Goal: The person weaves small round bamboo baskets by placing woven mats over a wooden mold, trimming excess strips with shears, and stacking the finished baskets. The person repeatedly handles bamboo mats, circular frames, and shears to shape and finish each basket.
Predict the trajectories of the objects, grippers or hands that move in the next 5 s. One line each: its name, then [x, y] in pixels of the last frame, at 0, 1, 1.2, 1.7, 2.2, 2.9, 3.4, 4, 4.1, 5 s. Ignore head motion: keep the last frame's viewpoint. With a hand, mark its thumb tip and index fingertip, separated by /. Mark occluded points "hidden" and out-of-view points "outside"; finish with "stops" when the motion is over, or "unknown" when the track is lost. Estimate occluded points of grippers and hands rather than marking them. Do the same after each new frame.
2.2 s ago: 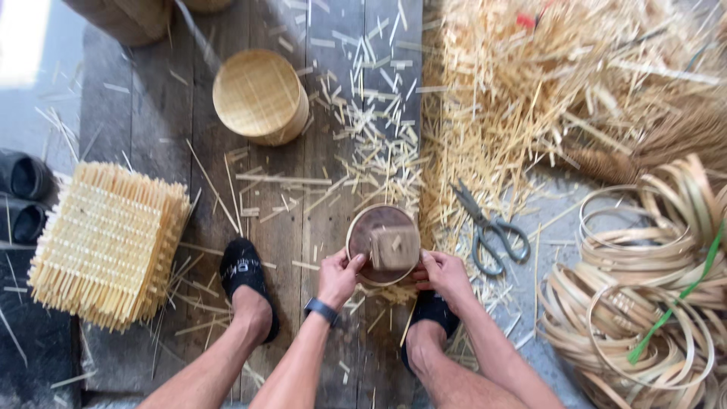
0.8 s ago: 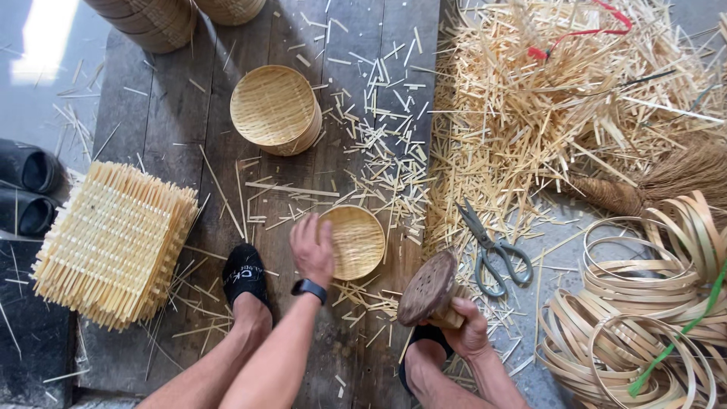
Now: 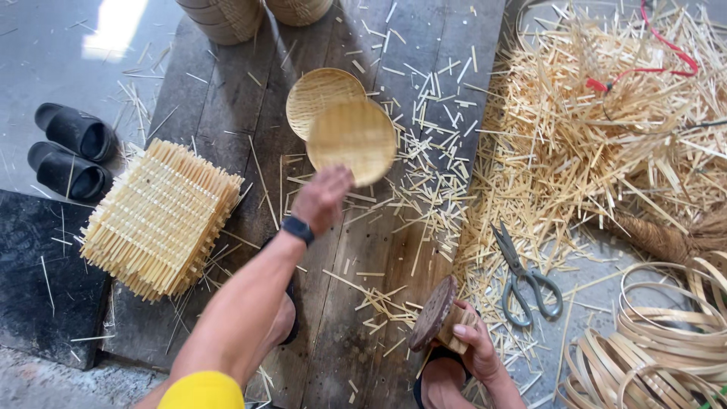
round wooden mold with block handle: [437, 316] [425, 273] [414, 259] [406, 254] [406, 254] hidden hidden hidden hidden hidden
small round woven basket: [351, 141] [335, 87] stops
woven bamboo mat: [157, 212] [157, 212] [157, 212] [157, 212] [159, 200] [417, 262] [404, 259] [425, 252] stops
thin bamboo hoop: hidden hidden hidden hidden hidden hidden hidden hidden [689, 297] [612, 291]
left hand: [335, 188]/[351, 182] [411, 240]/[410, 237] [387, 240]/[386, 226] [215, 225]/[174, 199] [192, 217]/[170, 191] [402, 303]/[421, 287] [365, 250]/[360, 238] [347, 220]/[323, 197] [342, 216]/[321, 195] [365, 220]/[350, 193]
right hand: [462, 328]/[449, 302] [460, 280]/[437, 258] [452, 264]/[439, 253] [454, 291]/[446, 287] [458, 289]/[449, 285] [474, 271]/[458, 265] [437, 271]/[442, 260] [618, 281]/[637, 274] [635, 297]/[658, 288] [596, 325]/[602, 321]

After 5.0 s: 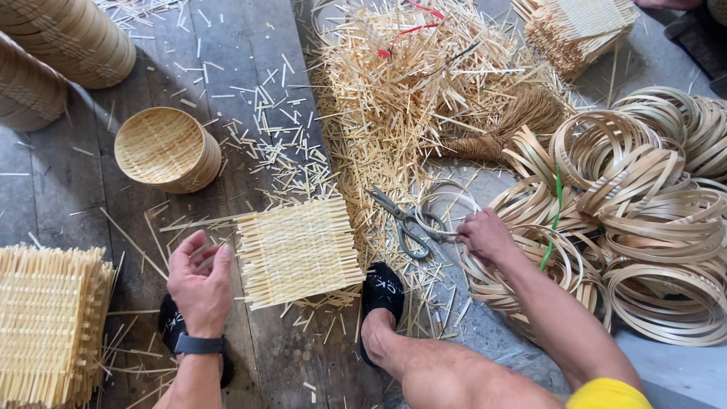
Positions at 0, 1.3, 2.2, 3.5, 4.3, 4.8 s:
thin bamboo hoop: [451, 211] [300, 250] [308, 268] [307, 254] stops
left hand: [230, 247]/[207, 233] [215, 237]/[241, 243] [246, 234]/[245, 259] [272, 263]/[267, 256] stops
right hand: [455, 240]/[458, 236] [364, 202]/[337, 217] [351, 208]/[368, 239] [339, 242]/[340, 232] stops

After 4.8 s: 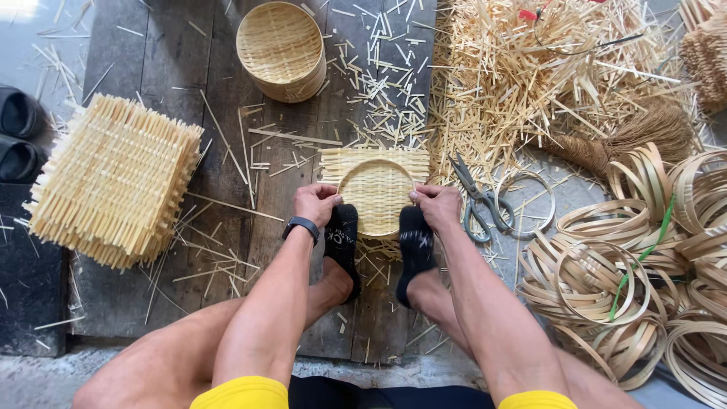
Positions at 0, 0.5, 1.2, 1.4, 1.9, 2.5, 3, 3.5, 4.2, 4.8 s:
round wooden mold with block handle: hidden hidden hidden hidden [393, 164] [388, 194] [397, 196] [398, 196] stops
woven bamboo mat: [375, 193] [372, 188] [377, 187] [377, 196] [407, 178] [404, 187] [412, 179] [409, 180] [421, 175] [420, 176]
thin bamboo hoop: [376, 197] [379, 204] [380, 203] [379, 212] [398, 180] [386, 196] [396, 196] [396, 196] [404, 195] [402, 196]
metal shears: [478, 198] [478, 198] [478, 198] [478, 198] [478, 198] [479, 209] [483, 224] [462, 220] [447, 203] [454, 204]
left hand: [339, 198]/[336, 191] [371, 170]/[376, 160] [374, 168]/[377, 168] [371, 168]/[372, 174] [388, 199]/[388, 182] [409, 202]/[359, 175] [409, 219]/[391, 167] [409, 225]/[396, 166] [414, 224]/[417, 176] [401, 224]/[413, 177]
right hand: [412, 196]/[417, 188] [370, 238]/[366, 182] [384, 177]/[393, 169] [391, 168]/[395, 196] [529, 193]/[539, 198] [480, 239]/[503, 217] [464, 245]/[473, 243] [448, 235]/[464, 241] [457, 212]/[468, 203] [468, 210]/[477, 206]

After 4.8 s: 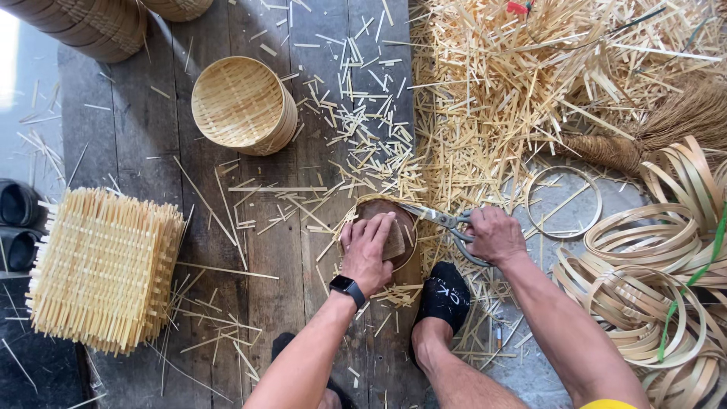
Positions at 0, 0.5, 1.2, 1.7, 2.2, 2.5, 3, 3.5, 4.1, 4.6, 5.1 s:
round wooden mold with block handle: [383, 234] [381, 240] [377, 236] [373, 240] [374, 240] [380, 242] [388, 255] [388, 262] [386, 258] [391, 249] [387, 239]
woven bamboo mat: [381, 233] [378, 239] [376, 233] [373, 240] [373, 240] [380, 241] [387, 255] [387, 262] [385, 259] [391, 250] [379, 231]
thin bamboo hoop: [382, 234] [379, 240] [376, 236] [373, 240] [373, 240] [380, 241] [387, 255] [387, 262] [385, 259] [391, 250] [381, 233]
metal shears: [450, 224] [438, 221] [438, 220] [441, 221] [439, 223] [435, 223] [492, 209] stops
left hand: [385, 262]/[390, 213] [376, 266]/[405, 231] [394, 261]/[374, 210] [373, 270]/[391, 222] [398, 267]/[392, 221] [399, 267]/[399, 227] [372, 219]/[358, 207] [386, 221]/[377, 217] [355, 252]/[352, 250] [370, 271]/[372, 267] [366, 265]/[362, 250]
right hand: [466, 228]/[477, 222] [460, 228]/[468, 215] [459, 228]/[465, 221] [460, 223]/[469, 220] [460, 227]/[470, 220] [456, 231]/[465, 224] [478, 243]/[498, 224] [413, 247]/[418, 248] [418, 259]/[419, 258] [418, 263]/[417, 269] [424, 257]/[432, 240]

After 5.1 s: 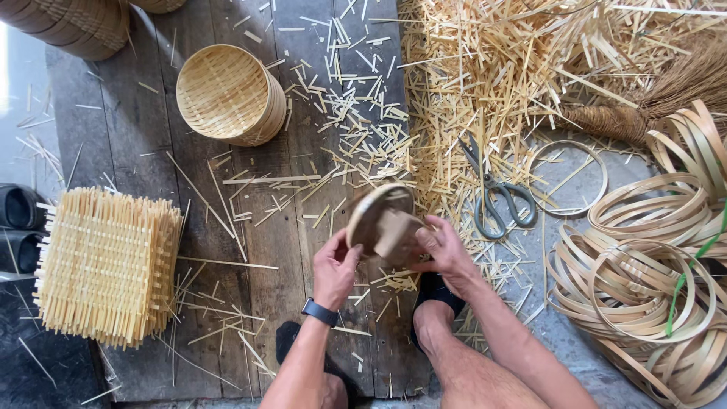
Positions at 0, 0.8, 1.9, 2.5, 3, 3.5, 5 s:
round wooden mold with block handle: [384, 224] [427, 247] [428, 248] [418, 247] [375, 226] [370, 223] hidden
woven bamboo mat: [376, 216] [338, 213] [201, 87] [195, 85] stops
thin bamboo hoop: [378, 218] [338, 213] [201, 87] [195, 85] stops
woven bamboo mat: [102, 265] [102, 265] [102, 265] [102, 265] [102, 265] [85, 276] [305, 211]
left hand: [363, 250]/[358, 235] [296, 223]/[305, 216] [230, 138]/[237, 128] [247, 140]/[244, 121] [324, 224]/[313, 204] [142, 287]/[86, 271] [283, 279]/[300, 269]
right hand: [419, 237]/[429, 221] [449, 254]/[432, 241] [446, 256]/[436, 241] [435, 254]/[426, 233] [395, 227]/[393, 228] [407, 237]/[402, 243] [432, 227]/[406, 219]

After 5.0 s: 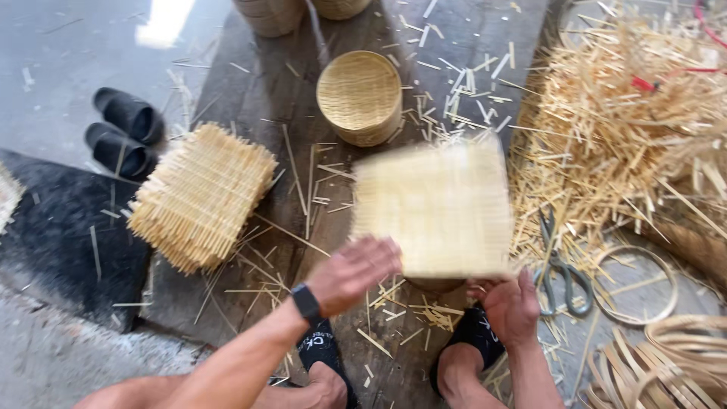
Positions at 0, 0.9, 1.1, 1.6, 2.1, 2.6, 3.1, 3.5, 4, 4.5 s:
thin bamboo hoop: [634, 285] [634, 285] [634, 285] [687, 294] [510, 316] outside [487, 323] [459, 308] [454, 265] [456, 251]
woven bamboo mat: [432, 211] [456, 248] [457, 248] [462, 253] stops
left hand: [373, 260]/[395, 258] [411, 243]/[400, 225] [407, 239]/[387, 214] [371, 208]/[351, 188] [472, 237]/[478, 245] [479, 257]/[493, 329] [434, 244]/[468, 268] [426, 231]/[430, 255] [410, 206]/[411, 222] [421, 236]/[418, 228]
right hand: [512, 282]/[487, 266] [483, 272]/[487, 270] [542, 270]/[547, 267] [645, 309]/[642, 301] [542, 337]/[559, 305] [485, 353]/[492, 338] [546, 287]/[539, 268] [548, 283]/[510, 299] [532, 260]/[510, 261] [498, 262]/[505, 254]

